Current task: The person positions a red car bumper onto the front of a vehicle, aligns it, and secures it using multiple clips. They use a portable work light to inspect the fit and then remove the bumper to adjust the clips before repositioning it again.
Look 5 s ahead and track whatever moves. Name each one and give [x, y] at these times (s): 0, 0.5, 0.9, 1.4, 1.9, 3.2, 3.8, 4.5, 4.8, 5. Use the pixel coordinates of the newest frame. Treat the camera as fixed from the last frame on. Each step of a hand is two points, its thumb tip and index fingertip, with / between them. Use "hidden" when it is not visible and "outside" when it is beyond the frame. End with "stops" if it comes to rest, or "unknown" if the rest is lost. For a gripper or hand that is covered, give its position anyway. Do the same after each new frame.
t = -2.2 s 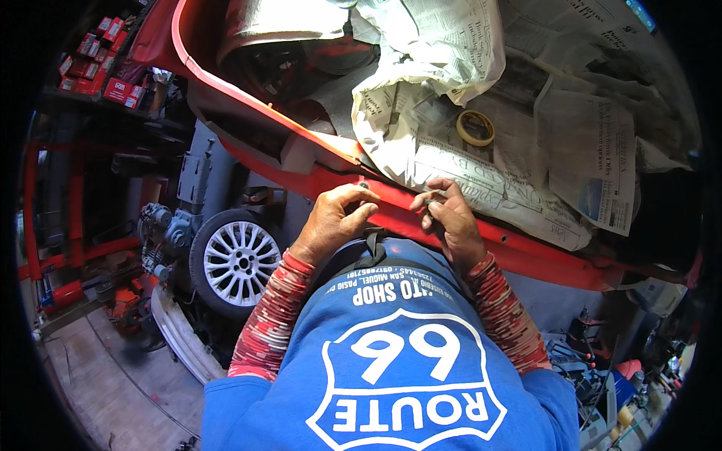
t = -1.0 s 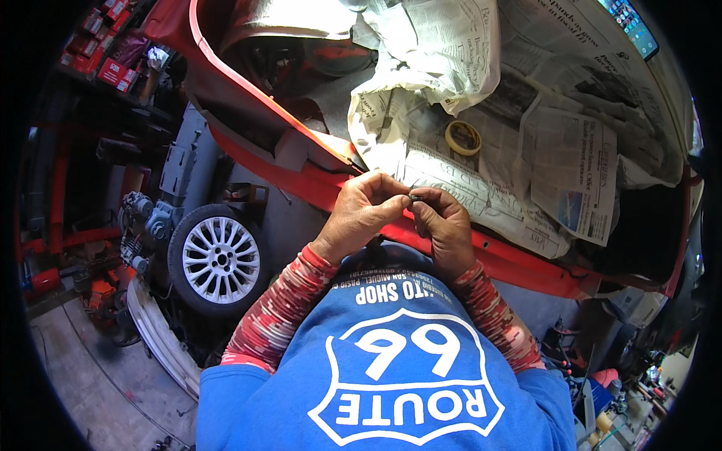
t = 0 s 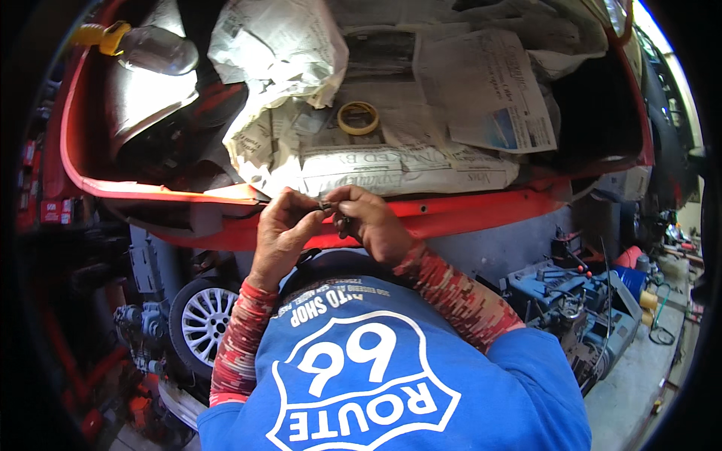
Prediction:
small black bumper clip: [327, 207] [319, 207] [318, 209] [354, 207] [375, 199] hidden hidden [410, 211] [413, 207] [407, 210]
red car bumper: [329, 232] [329, 232] [329, 232] [329, 232] [329, 232] [444, 218] [442, 219] stops
left hand: [320, 214]/[314, 207] [312, 213]/[310, 205] [311, 216]/[311, 204] [349, 218]/[347, 204] [371, 203]/[374, 194] [416, 210]/[413, 208] [410, 212]/[410, 210] [415, 200]/[414, 182] [412, 193]/[398, 178] [404, 212]/[381, 204]
right hand: [342, 208]/[331, 201] [357, 212]/[339, 191] [359, 210]/[351, 210] [361, 214]/[359, 212] [422, 210]/[428, 208] [500, 207]/[498, 224] [501, 207]/[498, 224] [501, 209]/[497, 226] [501, 207]/[497, 223] [501, 211]/[491, 223]

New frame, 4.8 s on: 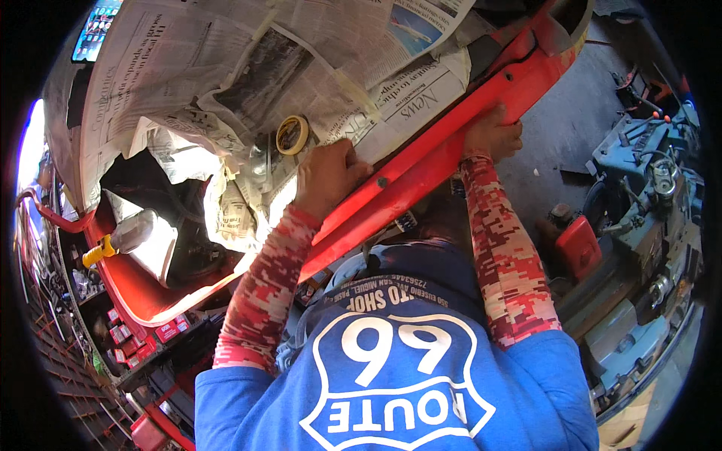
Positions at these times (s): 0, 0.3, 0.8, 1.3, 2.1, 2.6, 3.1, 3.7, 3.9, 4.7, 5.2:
small black bumper clip: [382, 182] [381, 187] [375, 187] [377, 190] [411, 145] [411, 145] [411, 145] [411, 145] [411, 145] hidden hidden
small black bumper clip: hidden hidden hidden hidden hidden [549, 56] [541, 53] [544, 62] [542, 66] [528, 55] [513, 48]
red car bumper: [393, 195] [394, 195] [413, 176] [415, 164] [547, 6] stops
left hand: [370, 171]/[348, 166] [382, 188]/[358, 194] [376, 185]/[372, 208] [369, 192]/[374, 203] [546, 79]/[542, 59] [545, 63]/[543, 45] [546, 58]/[533, 43] [547, 67]/[538, 54] [546, 73]/[537, 59] [546, 61]/[535, 43] [527, 54]/[511, 48]
right hand: [501, 104]/[515, 123] [506, 109]/[510, 126] [530, 96]/[526, 116] [530, 102]/[526, 117] [546, 67]/[528, 58] [560, 51]/[535, 48] [552, 57]/[540, 55] [550, 64]/[538, 59] [551, 67]/[540, 64] [536, 56]/[523, 57] [522, 54]/[511, 53]

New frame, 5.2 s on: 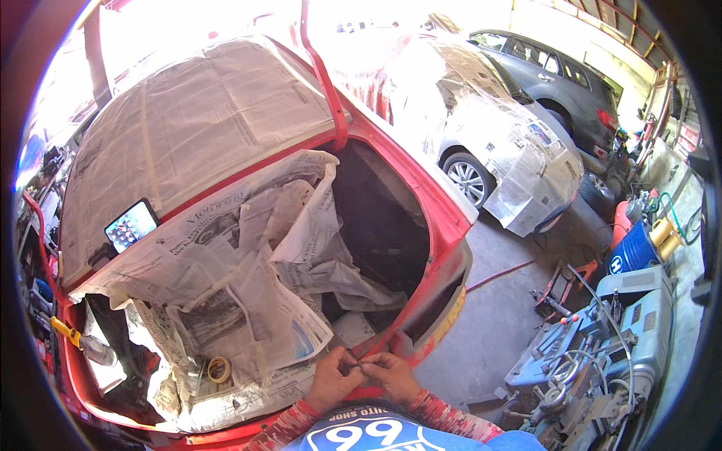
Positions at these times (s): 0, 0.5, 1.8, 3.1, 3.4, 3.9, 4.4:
red car bumper: [257, 433] [257, 433] [367, 387] [370, 388] [259, 429] stops
right hand: [366, 365]/[362, 362] [363, 368]/[360, 365] [385, 388]/[391, 363] [382, 385]/[388, 365] [376, 388]/[379, 374] [369, 368]/[367, 363] [369, 367]/[370, 359]

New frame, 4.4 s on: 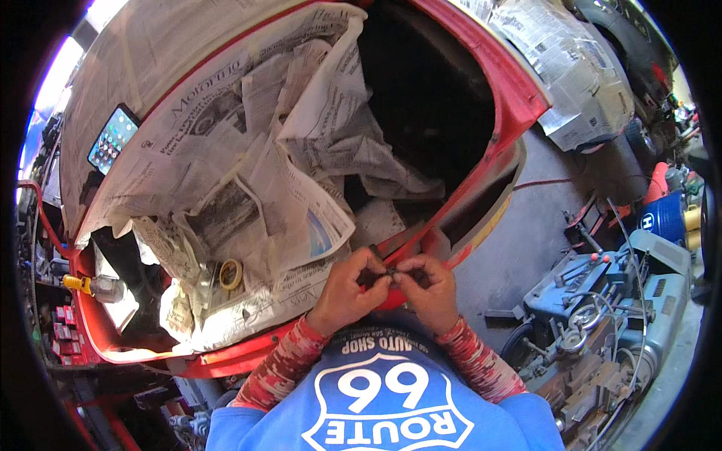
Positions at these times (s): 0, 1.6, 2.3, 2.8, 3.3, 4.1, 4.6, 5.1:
small black bumper clip: [391, 272] [388, 284] [395, 287] [393, 273] [380, 285] hidden hidden [379, 280]
red car bumper: [262, 351] [262, 351] [262, 351] [262, 351] [262, 351] [384, 301] [368, 307] [379, 304]
left hand: [387, 279]/[378, 273] [378, 289]/[375, 281] [386, 291]/[384, 285] [389, 280]/[387, 270] [380, 293]/[379, 283] [377, 282]/[374, 276] stops
right hand: [397, 275]/[398, 264] [399, 280]/[390, 277] [403, 280]/[396, 277] [403, 270]/[398, 267] [400, 287]/[403, 278] [391, 285]/[403, 283] [392, 283]/[403, 280] [390, 291]/[391, 282]

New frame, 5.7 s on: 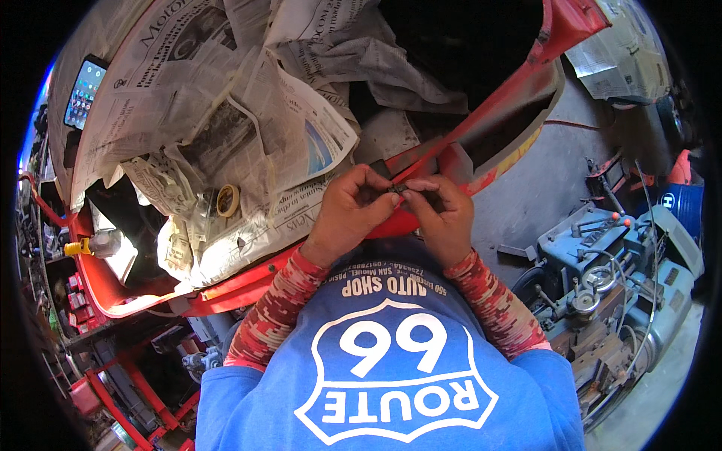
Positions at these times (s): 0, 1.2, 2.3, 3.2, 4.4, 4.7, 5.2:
small black bumper clip: [398, 191] [395, 190] [393, 203] [396, 205] [391, 203] stops
red car bumper: [264, 282] [264, 282] [388, 228] [385, 225] [370, 228] [366, 226] [330, 253]
left hand: [394, 197]/[387, 188] [389, 201]/[386, 190] [387, 209]/[384, 200] [390, 206]/[382, 201] [390, 193]/[383, 177] [375, 203]/[353, 201] [319, 261]/[307, 279]
right hand: [408, 196]/[409, 186] [405, 202]/[410, 189] [406, 215]/[410, 200] [404, 210]/[412, 197] [402, 207]/[414, 195] [393, 207]/[413, 196] [400, 204]/[417, 194]

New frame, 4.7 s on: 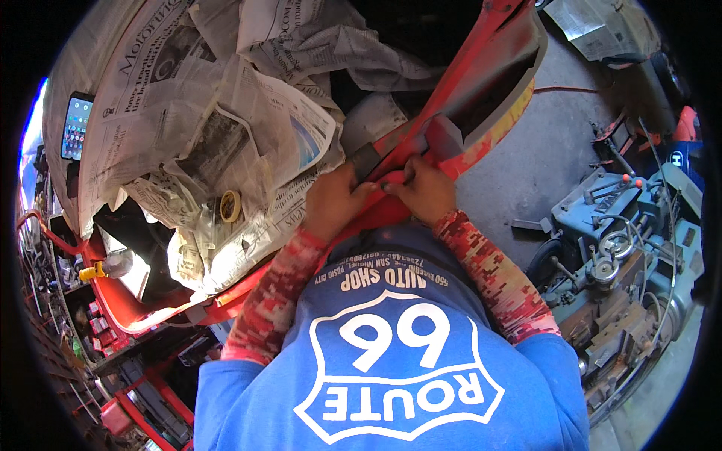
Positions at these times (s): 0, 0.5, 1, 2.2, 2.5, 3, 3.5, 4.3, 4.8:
red car bumper: [372, 214] [339, 245] [276, 269] stops
left hand: [370, 188]/[349, 189] [325, 255]/[315, 273] [333, 265]/[324, 272] [361, 358]/[370, 355] [336, 350]/[342, 348] [268, 351]/[276, 351] [238, 338]/[245, 338] [183, 303]/[187, 304] [169, 266]/[172, 266]
right hand: [390, 189]/[409, 176] [397, 186]/[414, 173] [403, 178]/[420, 173] [344, 207]/[368, 184] [361, 190]/[383, 182] [346, 219]/[366, 216] [313, 252]/[331, 249] [243, 304]/[256, 308] [238, 320]/[250, 323]

